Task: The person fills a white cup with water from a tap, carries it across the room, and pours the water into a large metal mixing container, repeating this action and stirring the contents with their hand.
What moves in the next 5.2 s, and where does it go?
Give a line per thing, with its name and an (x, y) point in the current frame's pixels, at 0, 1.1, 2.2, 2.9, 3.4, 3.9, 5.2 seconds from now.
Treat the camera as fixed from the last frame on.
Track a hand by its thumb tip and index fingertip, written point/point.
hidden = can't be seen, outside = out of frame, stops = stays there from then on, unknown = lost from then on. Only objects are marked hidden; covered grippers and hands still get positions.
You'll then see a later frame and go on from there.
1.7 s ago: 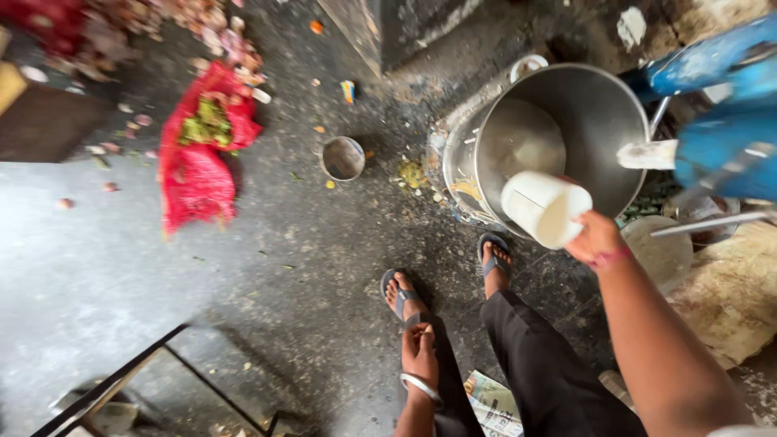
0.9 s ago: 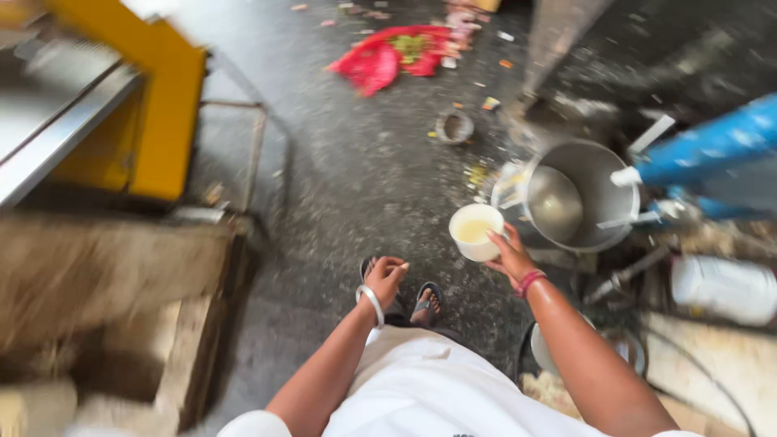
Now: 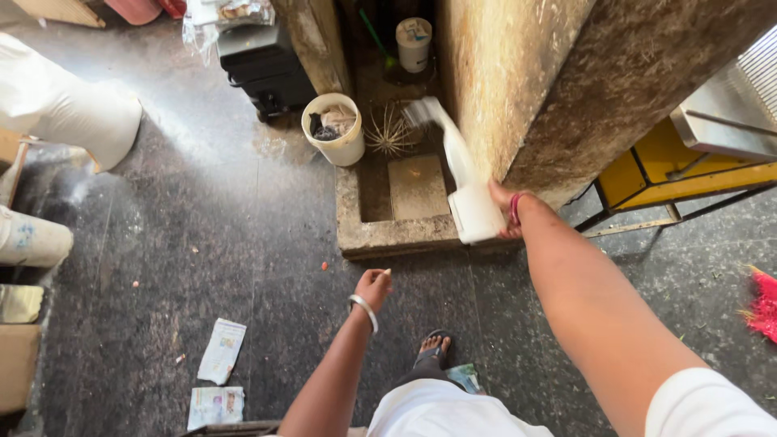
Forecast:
white plastic cup: (476, 214) outside outside outside outside outside outside
left hand: (394, 271)/(393, 273) (687, 392)/(684, 391) outside outside outside (721, 409)/(716, 409) (713, 397)/(717, 388)
right hand: (492, 184)/(477, 219) outside outside outside outside outside outside

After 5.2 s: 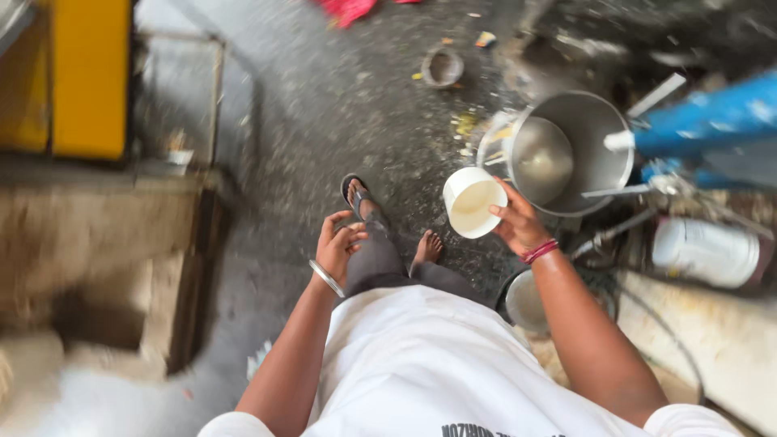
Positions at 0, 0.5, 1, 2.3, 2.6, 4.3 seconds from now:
white plastic cup: (475, 202) (323, 250) outside outside outside outside
left hand: (351, 227)/(348, 213) (265, 395)/(258, 390) outside outside outside outside
right hand: (495, 207)/(492, 179) (329, 243)/(308, 229) outside outside outside outside

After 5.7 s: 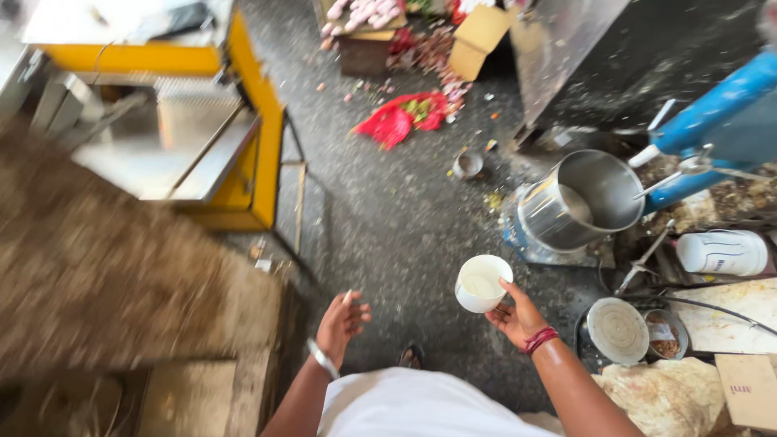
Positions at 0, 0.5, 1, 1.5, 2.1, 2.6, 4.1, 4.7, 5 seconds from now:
white plastic cup: (483, 283) (503, 179) (533, 102) outside outside outside hidden hidden hidden
left hand: (347, 297)/(359, 296) (361, 188)/(371, 195) (414, 70)/(420, 80) (443, 18)/(448, 27) (461, 2)/(467, 9) outside/(473, 1) (407, 55)/(408, 62) (359, 224)/(358, 220) (352, 284)/(348, 277)
right hand: (504, 282)/(497, 286) (525, 178)/(516, 186) (553, 100)/(545, 115) outside outside outside (451, 9)/(442, 12) (378, 92)/(369, 99) (330, 157)/(325, 164)

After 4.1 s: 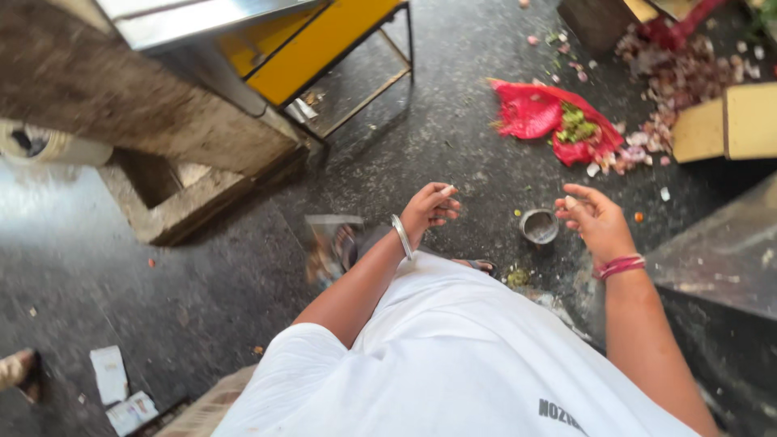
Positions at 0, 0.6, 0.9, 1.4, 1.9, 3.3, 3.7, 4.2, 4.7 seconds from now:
left hand: (445, 188)/(452, 190) (179, 263)/(200, 255) (122, 289)/(142, 277) (76, 325)/(90, 311) outside outside outside outside outside
right hand: (568, 202)/(565, 190) (367, 184)/(365, 175) (280, 174)/(281, 171) (93, 160)/(96, 163) outside/(3, 232) outside outside outside outside

